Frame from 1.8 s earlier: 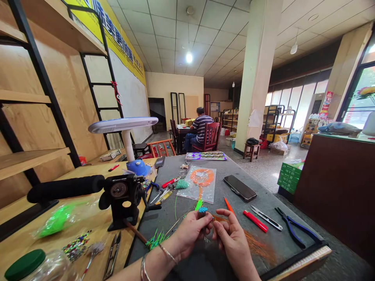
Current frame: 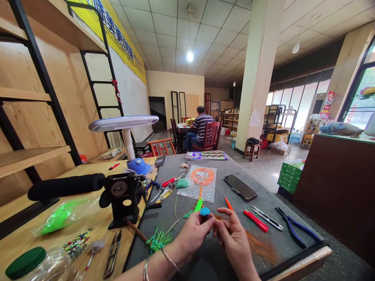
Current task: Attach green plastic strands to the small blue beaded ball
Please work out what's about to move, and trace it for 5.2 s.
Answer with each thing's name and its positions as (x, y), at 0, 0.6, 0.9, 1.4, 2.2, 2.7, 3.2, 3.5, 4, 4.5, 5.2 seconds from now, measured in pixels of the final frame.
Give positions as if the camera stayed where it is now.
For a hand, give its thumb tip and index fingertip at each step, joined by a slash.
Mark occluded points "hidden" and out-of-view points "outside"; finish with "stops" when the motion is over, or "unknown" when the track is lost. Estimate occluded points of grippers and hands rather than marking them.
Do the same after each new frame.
small blue beaded ball: (205, 212) (201, 213) (200, 210) (195, 205) (195, 201) (187, 196) (180, 190) (183, 193) (184, 196) (192, 202) (182, 211)
left hand: (220, 216)/(215, 224) (220, 216)/(215, 228) (214, 208)/(214, 216) (206, 198)/(210, 205) (211, 205)/(208, 208) unknown
right hand: (217, 218)/(217, 212) (221, 218)/(215, 212) (213, 218)/(211, 218) (207, 222)/(210, 232) (211, 213)/(211, 220) (203, 214)/(203, 224) (201, 219)/(203, 228) (205, 214)/(205, 223) (204, 215)/(204, 223) (203, 211)/(203, 215) (204, 215)/(207, 224)

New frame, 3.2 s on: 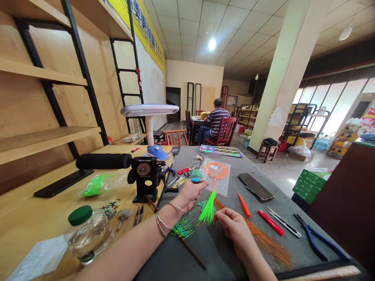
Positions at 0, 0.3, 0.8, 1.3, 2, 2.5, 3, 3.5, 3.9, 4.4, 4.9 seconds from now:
small blue beaded ball: (196, 180) (199, 183) (200, 186) (208, 193) (195, 199) (193, 198) (192, 195) stops
single green plastic strand: hidden hidden hidden hidden (216, 227) (216, 228) (215, 229) (205, 215) (201, 205) stops
left hand: (213, 182)/(206, 186) (215, 187)/(209, 191) (218, 190)/(208, 195) (222, 200)/(219, 205) (197, 204)/(198, 205) (195, 202)/(197, 204) (204, 200)/(197, 201) stops
right hand: (215, 210)/(216, 219) (220, 206)/(219, 215) (219, 207)/(218, 214) (219, 204)/(217, 207) (219, 208)/(220, 216) (217, 210)/(219, 218) (215, 211)/(216, 219) (207, 208)/(209, 213) (203, 204)/(204, 209) stops

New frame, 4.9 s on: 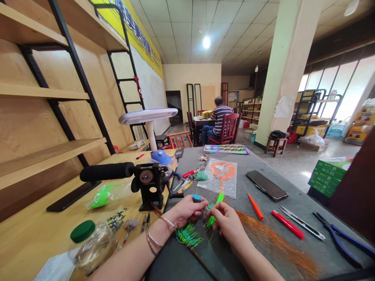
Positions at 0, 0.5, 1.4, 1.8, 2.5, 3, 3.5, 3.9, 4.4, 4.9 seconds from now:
small blue beaded ball: (197, 198) (197, 198) (197, 198) (201, 202) (210, 215) (209, 213) (210, 216) stops
single green plastic strand: (208, 211) (208, 211) (210, 210) (216, 216) (224, 227) stops
left hand: (210, 203)/(206, 206) (211, 204)/(206, 207) (215, 202)/(210, 204) (218, 208)/(214, 211) (228, 225)/(226, 224) (227, 225)/(223, 223) (224, 227)/(223, 225) (225, 227)/(223, 225) (225, 229)/(223, 225) (225, 225)/(224, 225)
right hand: (211, 208)/(211, 213) (211, 208)/(213, 213) (210, 205)/(213, 213) (217, 213)/(214, 213) (232, 211)/(233, 217) (230, 223)/(231, 229) (227, 231)/(230, 237) (229, 234)/(230, 238) (227, 232)/(230, 237) (224, 226)/(228, 234)

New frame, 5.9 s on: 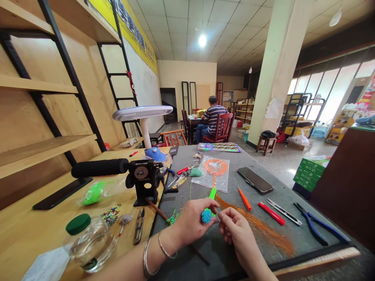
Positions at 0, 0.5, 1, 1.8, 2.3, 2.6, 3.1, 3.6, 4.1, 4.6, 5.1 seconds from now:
small blue beaded ball: (206, 216) (199, 203) (203, 209) (205, 216) (210, 226) (202, 207) (205, 210) (199, 200) stops
orange-handled awl: (244, 200) (244, 200) (244, 200) (244, 200) (244, 200) (244, 200) (242, 192) (239, 187) (217, 212) (221, 219) (223, 220)
single green plastic strand: (217, 215) (213, 213) (212, 221) hidden hidden hidden hidden hidden hidden hidden hidden
left hand: (215, 218)/(219, 209) (218, 212)/(215, 208) (218, 216)/(216, 215) (217, 216)/(219, 218) (214, 221)/(216, 222) (217, 211)/(214, 215) (217, 213)/(213, 218) (214, 203)/(209, 207) (213, 200)/(209, 205) (215, 204)/(210, 209) (214, 205)/(209, 211)
right hand: (218, 209)/(221, 220) (218, 213)/(216, 210) (221, 214)/(223, 221) (217, 214)/(218, 222) (220, 212)/(214, 219) (220, 213)/(219, 215) (232, 202)/(234, 203) (238, 190)/(236, 192) (216, 211)/(213, 211) (217, 217)/(213, 213) (219, 220)/(213, 215)

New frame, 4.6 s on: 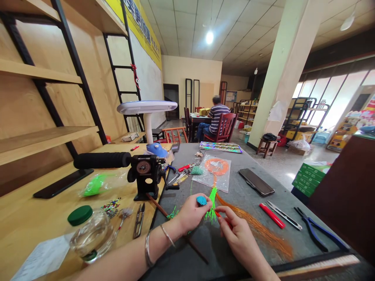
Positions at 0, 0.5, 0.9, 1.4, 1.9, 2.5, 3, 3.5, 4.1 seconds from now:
small blue beaded ball: (202, 201) (202, 200) (203, 202) (204, 203) (206, 207) (208, 212) (204, 205) stops
left hand: (216, 203)/(211, 208) (216, 204)/(210, 210) (218, 206)/(211, 212) (213, 210)/(208, 214) (210, 211)/(213, 212) (209, 211)/(213, 211) (217, 205)/(212, 209) (217, 206)/(212, 211) (220, 209)/(216, 212)
right hand: (218, 217)/(213, 213) (220, 219)/(213, 214) (219, 214)/(213, 208) (222, 221)/(212, 217) (222, 220)/(214, 215) (219, 214)/(215, 212) (220, 216)/(216, 216) (222, 217)/(218, 217) (223, 216)/(219, 219)

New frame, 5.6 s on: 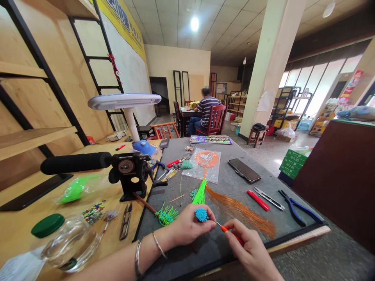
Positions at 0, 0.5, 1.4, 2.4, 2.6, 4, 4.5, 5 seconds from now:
small blue beaded ball: (201, 215) (199, 208) (194, 201) (190, 197) (191, 198) (201, 206) (201, 211) (203, 218)
orange-handled awl: (230, 233) (235, 181) (238, 189) stops
blue-handled long-nose pliers: (294, 205) (294, 205) (291, 208) (227, 223) (225, 222) (231, 214) (237, 229) (289, 209)
left hand: (216, 225)/(215, 228) (217, 217)/(212, 219) (214, 207)/(211, 209) (211, 201)/(208, 205) (211, 202)/(208, 206) (219, 215)/(216, 214) (221, 217)/(218, 211) (226, 225)/(219, 229)
right hand: (225, 231)/(223, 239) (237, 185)/(232, 183) (279, 210)/(281, 203) (228, 230)/(225, 214) (227, 230)/(224, 214) (228, 221)/(226, 216) (236, 241)/(230, 223) (279, 211)/(282, 205)

